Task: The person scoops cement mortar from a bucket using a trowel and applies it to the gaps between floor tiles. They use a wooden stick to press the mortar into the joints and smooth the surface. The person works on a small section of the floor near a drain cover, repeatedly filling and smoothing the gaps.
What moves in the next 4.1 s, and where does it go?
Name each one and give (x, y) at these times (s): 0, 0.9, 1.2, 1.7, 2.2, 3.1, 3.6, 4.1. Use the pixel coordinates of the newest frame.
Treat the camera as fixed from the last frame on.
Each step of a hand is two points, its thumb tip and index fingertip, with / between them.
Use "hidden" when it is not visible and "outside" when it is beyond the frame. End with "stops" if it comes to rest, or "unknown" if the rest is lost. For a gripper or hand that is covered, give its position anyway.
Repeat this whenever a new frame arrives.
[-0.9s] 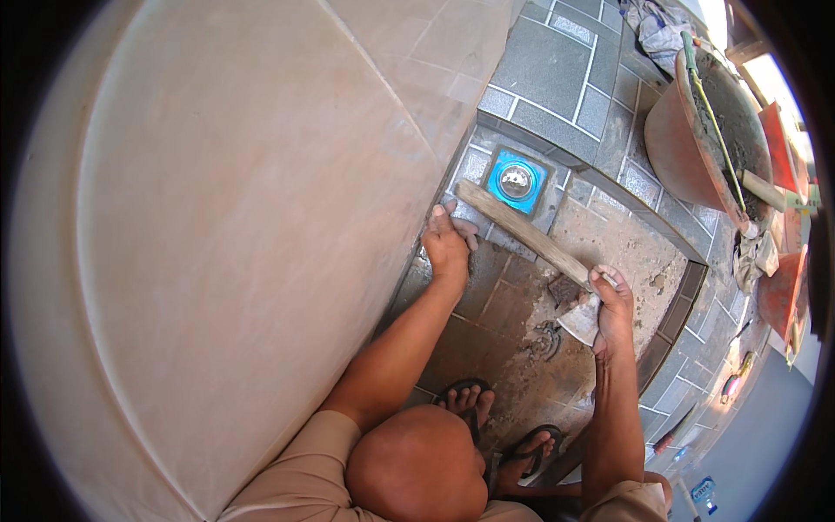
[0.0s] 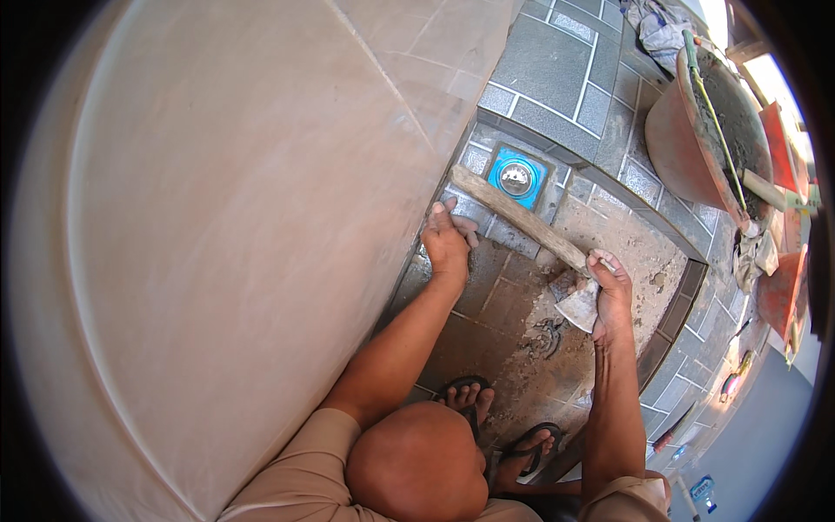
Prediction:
wooden-handled hatchet: (538, 232) (551, 201) (554, 213) (544, 220) (559, 205) (535, 225) (549, 209) (603, 289)
left hand: (437, 202)/(456, 202) (452, 205)/(469, 208) (460, 208)/(481, 216) (436, 197)/(461, 203) (437, 199)/(460, 203) (436, 203)/(459, 207) (434, 202)/(457, 207) (510, 247)/(509, 252)
right hand: (593, 256)/(594, 252) (599, 233)/(599, 230) (603, 246)/(602, 243) (598, 249)/(598, 245) (602, 237)/(601, 233) (589, 260)/(589, 255) (592, 243)/(591, 240) (639, 333)/(637, 323)

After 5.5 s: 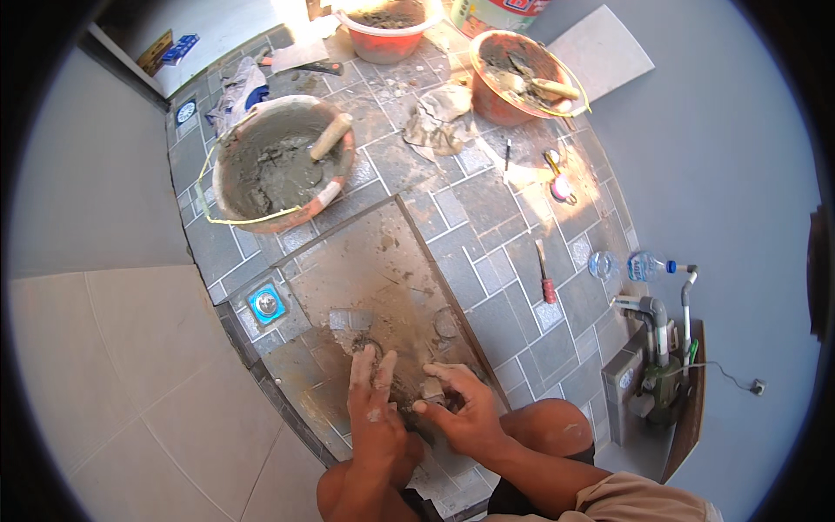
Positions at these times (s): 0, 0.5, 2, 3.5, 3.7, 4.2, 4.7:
wooden-handled hatchet: (415, 389) (448, 424) outside (463, 489) (470, 490) (461, 501) (458, 500)
pink tape measure with yellow tape: (561, 189) (561, 189) (561, 189) (560, 241) (539, 273) (541, 260) (541, 261)
left hand: (391, 400)/(391, 362) (444, 436)/(435, 420) outside (460, 493)/(453, 493) (476, 492)/(468, 493) (469, 493)/(459, 486) (467, 492)/(456, 488)
right hand: (425, 399)/(429, 371) (527, 399)/(523, 409) (589, 434)/(602, 436) (547, 252)/(560, 242) (527, 289)/(544, 273) (538, 274)/(545, 265) (540, 278)/(543, 269)

